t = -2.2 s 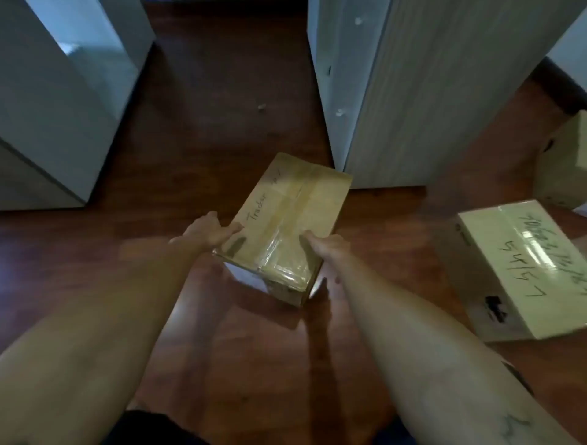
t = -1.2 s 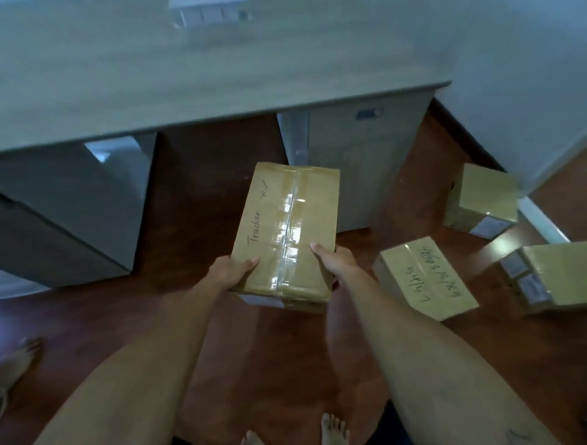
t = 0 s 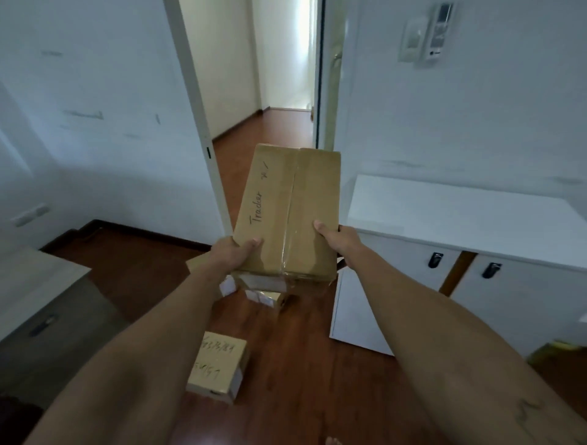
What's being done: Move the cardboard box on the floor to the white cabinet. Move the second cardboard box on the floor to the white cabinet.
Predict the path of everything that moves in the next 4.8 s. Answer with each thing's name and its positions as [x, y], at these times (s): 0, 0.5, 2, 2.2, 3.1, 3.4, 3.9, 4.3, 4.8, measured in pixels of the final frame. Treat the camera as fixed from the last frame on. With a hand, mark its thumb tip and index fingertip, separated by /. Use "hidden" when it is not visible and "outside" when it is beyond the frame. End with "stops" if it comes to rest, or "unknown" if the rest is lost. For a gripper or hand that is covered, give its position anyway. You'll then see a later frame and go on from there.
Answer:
taped cardboard box marked Tracker: [289, 217] [357, 188] [370, 156] stops
cardboard box with handwritten numbers: [216, 365] [216, 365] [216, 365] [216, 365] [216, 365] [216, 365] [216, 365] [213, 364] [200, 336]
left hand: [259, 235]/[246, 244] [336, 181]/[321, 196] [309, 144]/[293, 165] [268, 152]/[252, 170] [149, 224]/[133, 249] [164, 285]/[150, 308] [202, 356]/[196, 375] [207, 365]/[208, 375] [191, 338]/[192, 348]
right hand: [312, 219]/[324, 233] [378, 178]/[386, 194] [355, 134]/[366, 138] [307, 142]/[316, 149] [173, 210]/[178, 212] [182, 262]/[187, 260] [209, 336]/[218, 325] [218, 342]/[222, 345] [209, 312]/[213, 316]

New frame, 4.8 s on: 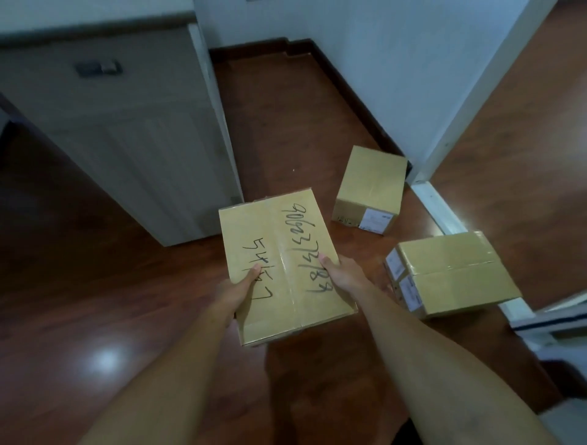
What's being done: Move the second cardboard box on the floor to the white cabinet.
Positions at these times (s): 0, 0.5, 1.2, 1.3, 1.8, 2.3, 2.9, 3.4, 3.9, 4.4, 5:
cardboard box with handwritten numbers: [286, 266] [374, 133] hidden hidden hidden hidden hidden hidden hidden hidden hidden
left hand: [263, 267]/[256, 280] outside/[289, 72] unknown
right hand: [320, 252]/[322, 260] outside/[542, 69] unknown

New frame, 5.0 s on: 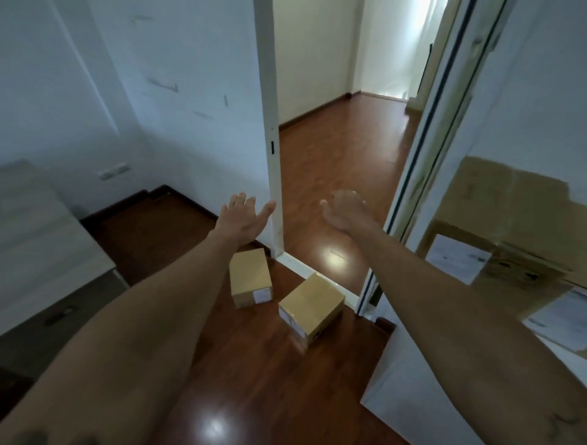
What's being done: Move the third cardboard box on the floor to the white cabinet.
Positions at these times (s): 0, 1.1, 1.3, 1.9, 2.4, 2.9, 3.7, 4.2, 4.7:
plain cardboard box with one white label: [250, 276] [250, 276] [250, 276] [250, 276] [246, 280] [237, 239] [223, 178] [273, 255] outside
left hand: [272, 202]/[251, 196] [230, 234]/[218, 236] [231, 257]/[219, 259] [241, 281]/[232, 290] [238, 285]/[231, 293] [225, 250]/[218, 257] [199, 187]/[200, 196] [232, 257]/[245, 257] outside/[349, 411]
right hand: [322, 200]/[334, 198] [252, 230]/[258, 235] [257, 252]/[265, 254] [259, 276]/[269, 277] [260, 282]/[266, 283] [252, 244]/[261, 245] [253, 199]/[269, 202] [311, 295]/[343, 305] outside

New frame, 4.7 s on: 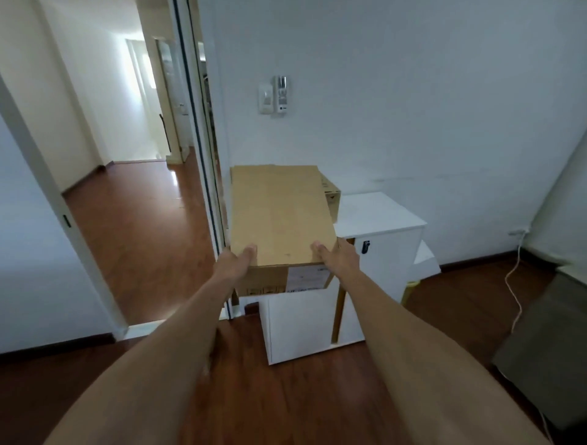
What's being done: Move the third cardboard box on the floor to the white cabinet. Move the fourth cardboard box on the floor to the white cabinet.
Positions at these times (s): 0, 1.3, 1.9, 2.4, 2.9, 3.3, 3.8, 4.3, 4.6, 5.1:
plain cardboard box with one white label: [281, 226] [401, 199] [390, 179] [372, 170] [330, 189] stops
left hand: [253, 242]/[243, 250] [368, 210]/[357, 217] [357, 191]/[339, 189] [340, 199]/[330, 190] [331, 190]/[320, 183] [293, 201]/[280, 204] [194, 247]/[169, 252] [136, 259]/[116, 262] [131, 260]/[117, 264] [150, 283]/[143, 287]
right hand: [315, 241]/[325, 244] [406, 206]/[414, 215] [385, 201]/[381, 192] [368, 192]/[364, 188] [356, 188]/[355, 180] [310, 189]/[308, 191] [221, 222]/[221, 225] [170, 236]/[175, 241] [167, 244]/[173, 247] [181, 272]/[189, 274]

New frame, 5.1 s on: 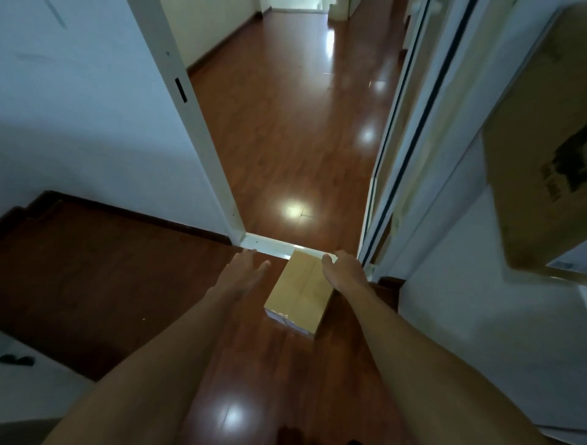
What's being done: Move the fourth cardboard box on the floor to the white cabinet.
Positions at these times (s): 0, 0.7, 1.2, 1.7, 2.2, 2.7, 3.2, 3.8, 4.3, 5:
taped cardboard box with two white labels: [300, 294] [300, 294] [300, 305] [286, 306] [268, 248] [283, 256] hidden hidden hidden hidden
left hand: [269, 260]/[257, 253] [277, 301]/[266, 298] [288, 316]/[278, 318] [269, 321]/[263, 322] [240, 274]/[224, 278] [201, 339]/[193, 295] unknown
right hand: [325, 253]/[335, 254] [310, 308]/[329, 313] [314, 317]/[322, 319] [303, 320]/[311, 319] [303, 271]/[314, 267] [356, 337]/[379, 316] unknown

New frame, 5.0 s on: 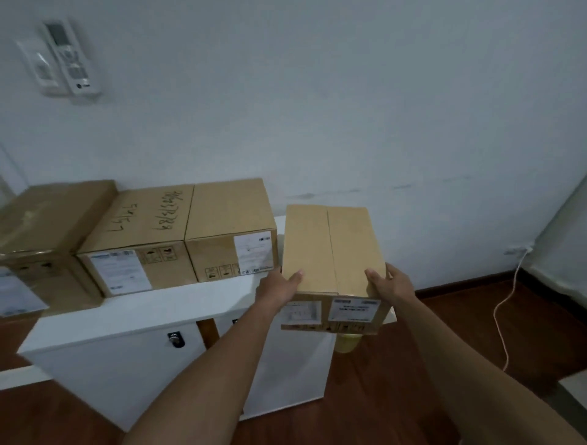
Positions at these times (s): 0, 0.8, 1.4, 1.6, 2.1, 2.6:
taped cardboard box with two white labels: [332, 266] [331, 238] [313, 212] stops
left hand: [304, 268]/[288, 273] [277, 224]/[250, 216] [274, 239]/[252, 226] [275, 238]/[253, 224] [273, 246]/[246, 224] [248, 233]/[230, 219]
right hand: [367, 269]/[374, 270] [326, 260]/[329, 235] [316, 222]/[314, 219] [316, 223]/[312, 216] [316, 221]/[314, 213] [280, 233]/[280, 213]

